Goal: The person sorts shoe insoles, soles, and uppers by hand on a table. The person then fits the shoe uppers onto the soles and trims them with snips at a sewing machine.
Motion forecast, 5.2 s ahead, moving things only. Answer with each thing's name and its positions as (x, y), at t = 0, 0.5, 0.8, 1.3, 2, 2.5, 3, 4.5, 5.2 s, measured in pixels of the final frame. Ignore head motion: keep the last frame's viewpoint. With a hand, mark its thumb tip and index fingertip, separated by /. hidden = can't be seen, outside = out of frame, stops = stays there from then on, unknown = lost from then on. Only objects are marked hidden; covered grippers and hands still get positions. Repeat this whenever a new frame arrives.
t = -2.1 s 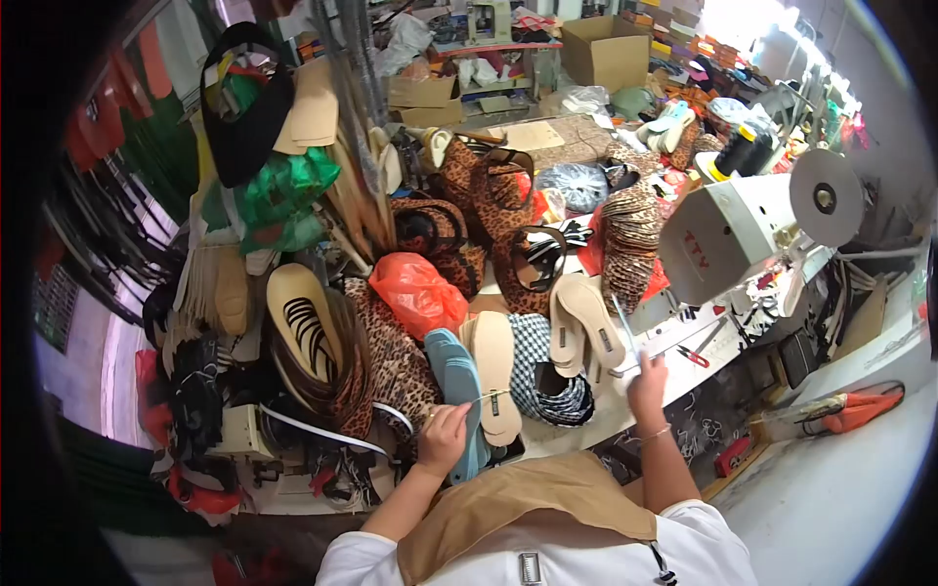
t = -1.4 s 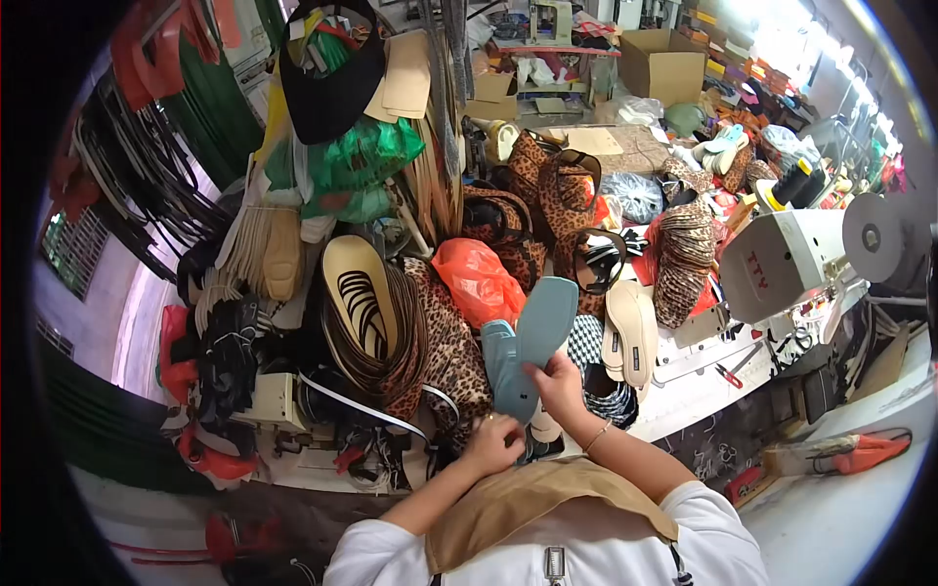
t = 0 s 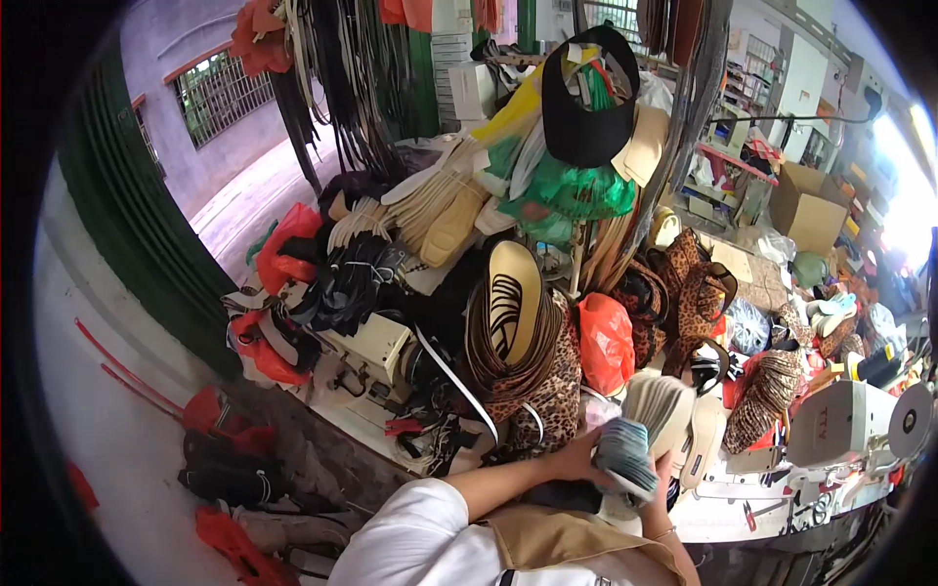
tied bundle of blue and beige insoles: (639, 437) (481, 305) (478, 318) stops
single grey-blue insole: (621, 457) (426, 296) (416, 295) (416, 295) (416, 295) (416, 295) (416, 295) hidden hidden
stack of beige insoles: (703, 437) (703, 437) (703, 437) (706, 444) (722, 453) (681, 522) outside (823, 564) (834, 532)
left hand: (609, 486)/(616, 420) (451, 315)/(475, 313) (437, 342)/(413, 311) (701, 435)/(697, 411) (722, 458)/(724, 450) (687, 546)/(684, 534) (578, 519)/(582, 482) (843, 538)/(846, 537) (821, 545)/(826, 538)
right hand: (644, 457)/(659, 437) (654, 454)/(663, 437) (727, 487)/(730, 489) (721, 468)/(720, 470) (742, 490)/(742, 480) (692, 542)/(699, 521) outside (834, 566)/(837, 564) (847, 537)/(849, 528)

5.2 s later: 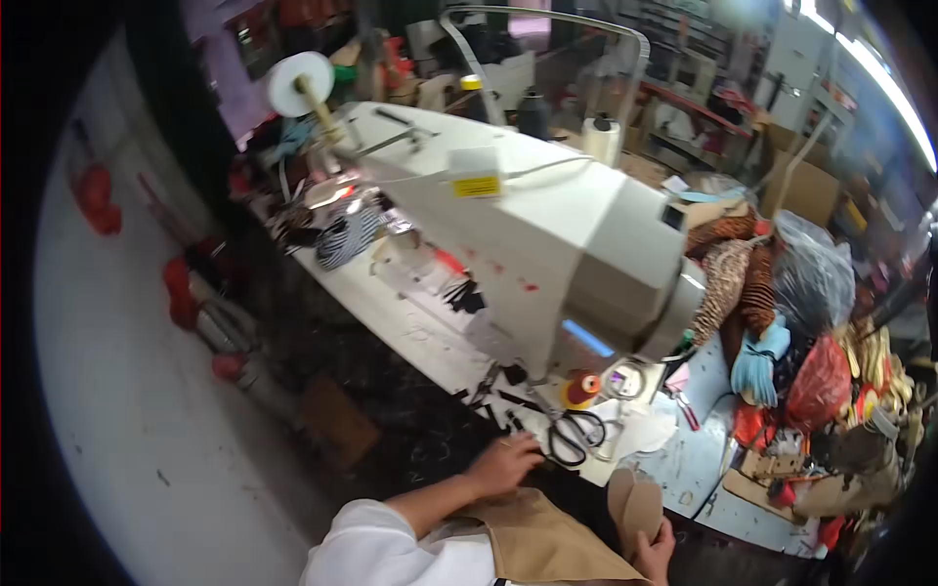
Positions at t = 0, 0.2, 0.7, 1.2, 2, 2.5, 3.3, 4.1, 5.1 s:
stack of beige insoles: (636, 513) (639, 481) (568, 456) (677, 493) (718, 208) stops
thick stack of checkered shoe uppers: (349, 237) (349, 237) (349, 250) (350, 265) (668, 399) (657, 409) stops
left hand: (529, 466)/(539, 457) (418, 409)/(412, 391) (354, 244)/(351, 231) (357, 311)/(342, 295) (655, 473)/(665, 437) (673, 519)/(700, 508) (679, 517)/(704, 500) (625, 544)/(615, 537) (639, 536)/(629, 524)
right hand: (639, 533)/(652, 516) (637, 504)/(650, 486) (565, 474)/(584, 467) (666, 500)/(693, 498) (659, 567)/(662, 561) (691, 559)/(692, 555) (721, 525)/(727, 522) (689, 561)/(688, 560) (786, 558)/(788, 543)

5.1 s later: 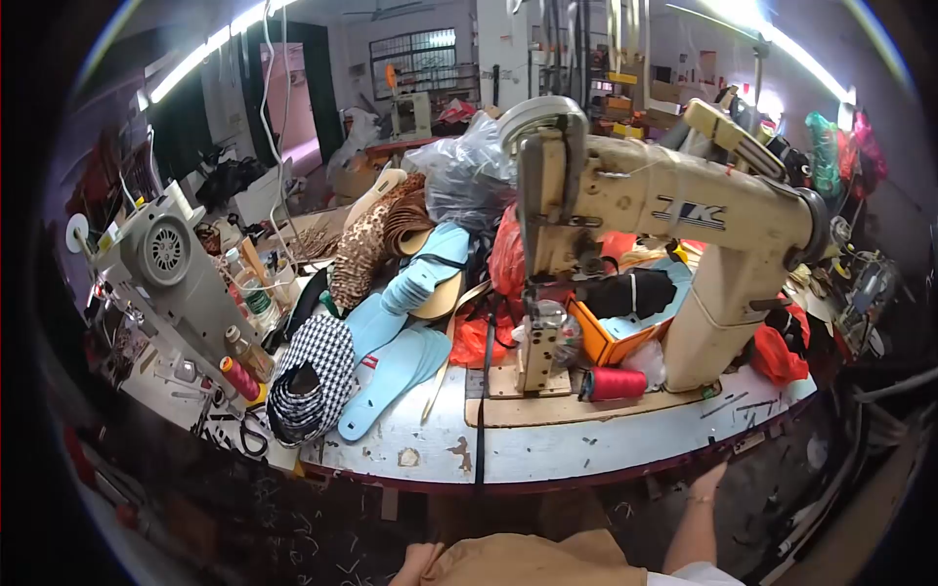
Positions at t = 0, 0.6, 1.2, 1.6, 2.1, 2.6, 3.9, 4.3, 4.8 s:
thick stack of checkered shoe uppers: (311, 377) (311, 377) (311, 377) (311, 377) (311, 377) hidden (319, 355) (444, 386) (444, 386)
long black strap: (482, 403) (482, 403) (485, 406) (487, 360) (444, 254) stops
full red plastic bag: (509, 252) (509, 252) (509, 252) (509, 252) (509, 252) (509, 252) (509, 252) (509, 252) (549, 230)
left hand: (450, 535)/(436, 526) (367, 550)/(362, 544) (473, 432)/(472, 418) (459, 217)/(459, 205) (495, 503)/(514, 481) (385, 170)/(359, 148) (342, 424)/(317, 400) (457, 324)/(469, 291) (455, 305)/(465, 283)
right hand: (727, 443)/(712, 429) (727, 446)/(712, 431) (608, 477)/(616, 468) (607, 491)/(615, 478) (558, 522)/(556, 508) (543, 517)/(546, 520) (518, 490)/(505, 477) (559, 310)/(548, 296) (540, 284)/(531, 252)

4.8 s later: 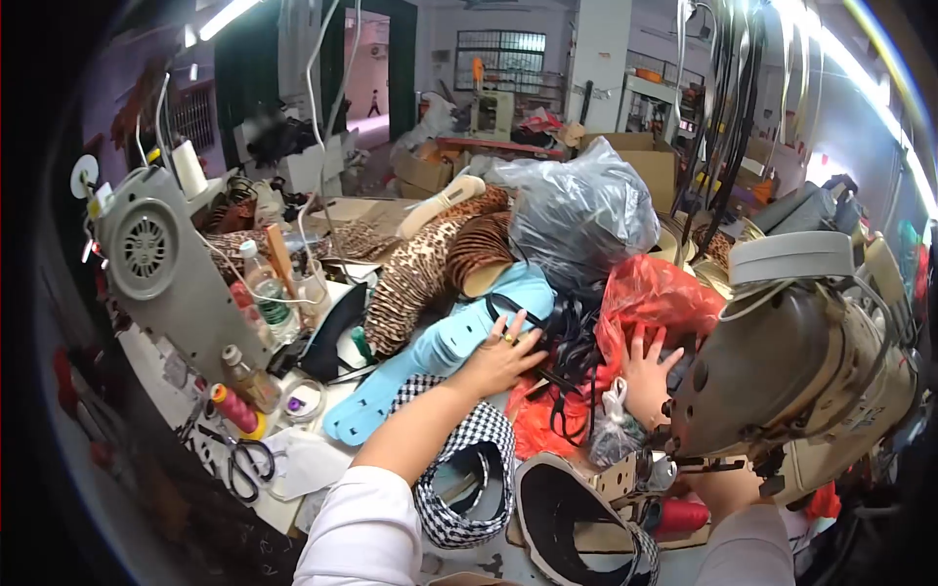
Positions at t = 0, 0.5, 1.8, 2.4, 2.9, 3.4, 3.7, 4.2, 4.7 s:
thick stack of checkered shoe uppers: (463, 469) (463, 469) (463, 469) (463, 469) (463, 469) (473, 499) (478, 506) (470, 520) (406, 509)
bundle of blue insoles with black tie: (484, 318) (479, 286) stops
full red plastic bag: (657, 311) (643, 290) (622, 317) stops
small knotted clear bag of dark parts: (616, 432) (616, 432) (606, 394) hidden hidden hidden hidden (604, 406) (604, 406)
orange box holding blue insoles: (713, 455) (713, 455) (684, 471) (702, 430) (708, 433) stops
red thread spool: (679, 516) (679, 516) (679, 516) (679, 516) (679, 516) (679, 516) (666, 518) (722, 430) hidden
left hand: (521, 376)/(540, 353) (522, 335)/(531, 313) (571, 421)/(602, 413) (638, 396)/(655, 381) (450, 542)/(449, 510) outside/(454, 574) outside outside outside
right hand: (627, 372)/(628, 333) (616, 344)/(616, 312) (657, 482)/(685, 452) (697, 454)/(711, 428) (714, 414)/(717, 405) (685, 487)/(690, 462) (672, 542)/(691, 510) (712, 458)/(738, 425) (639, 572)/(652, 544)

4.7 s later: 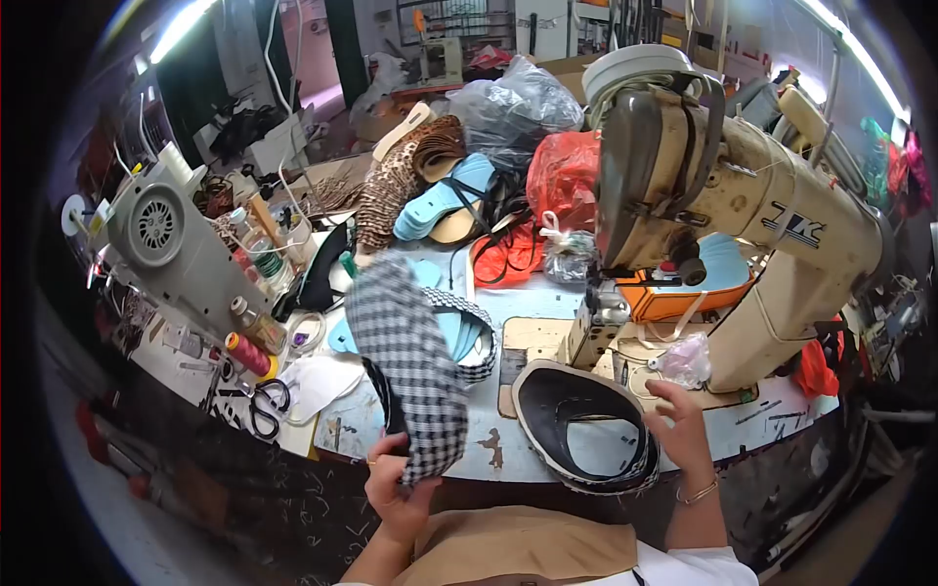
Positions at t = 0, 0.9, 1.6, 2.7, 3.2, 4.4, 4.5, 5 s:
thick stack of checkered shoe uppers: (407, 366) (344, 305) stops
checkered shoe upper: (466, 337) (466, 337) (510, 244) (502, 269) stops
checkered shoe upper with black lining: (585, 428) (536, 436) (526, 472) (526, 472) (526, 472) (526, 472) (526, 472) (529, 451)
stack of light blue insoles: (462, 334) (462, 334) (409, 361) (505, 366) (472, 324) (380, 352) (391, 384) (381, 398)
light blue insole: (352, 330) (352, 330) (352, 330) (391, 282) (401, 278) (377, 355) (389, 385) (381, 398)
left hand: (440, 475)/(421, 460) (432, 392)/(395, 347) (410, 414)/(376, 373) (417, 297)/(377, 271) (393, 241)/(393, 236) (400, 355)/(379, 327) (404, 382)/(380, 341) (489, 424)/(469, 378)
right hand: (645, 417)/(650, 385) (594, 414)/(592, 393) (491, 320)/(485, 296) (498, 358)/(499, 346) (475, 305)/(464, 303) (479, 375)/(474, 325) (535, 390)/(536, 352) (566, 413)/(562, 399)

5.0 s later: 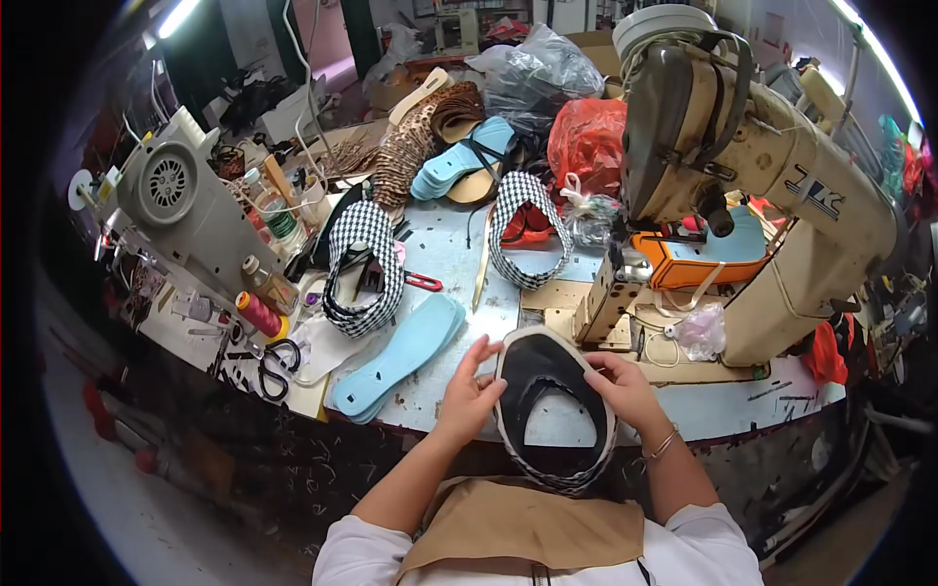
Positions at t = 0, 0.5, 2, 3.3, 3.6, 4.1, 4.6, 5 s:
checkered shoe upper: (528, 230) (528, 230) (528, 230) (430, 316) (476, 362) (503, 354) (603, 385) (701, 321)
checkered shoe upper with black lining: (553, 409) (535, 398) (552, 400) (573, 403) stops
checkered shoe upper with black lining: hidden hidden (729, 399) (674, 359) stops
left hand: (506, 385)/(486, 338) (488, 366)/(491, 347) (509, 414)/(515, 383) (365, 381)/(425, 402) (387, 428)/(449, 461) (448, 398)/(462, 364) (453, 395)/(457, 356) (448, 371)/(450, 348)
right hand: (584, 377)/(579, 362) (586, 381)/(586, 361) (744, 356)/(740, 340) (534, 416)/(536, 370) (514, 400)/(502, 371) (543, 388)/(539, 375) (676, 376)/(654, 383) (749, 333)/(733, 325)

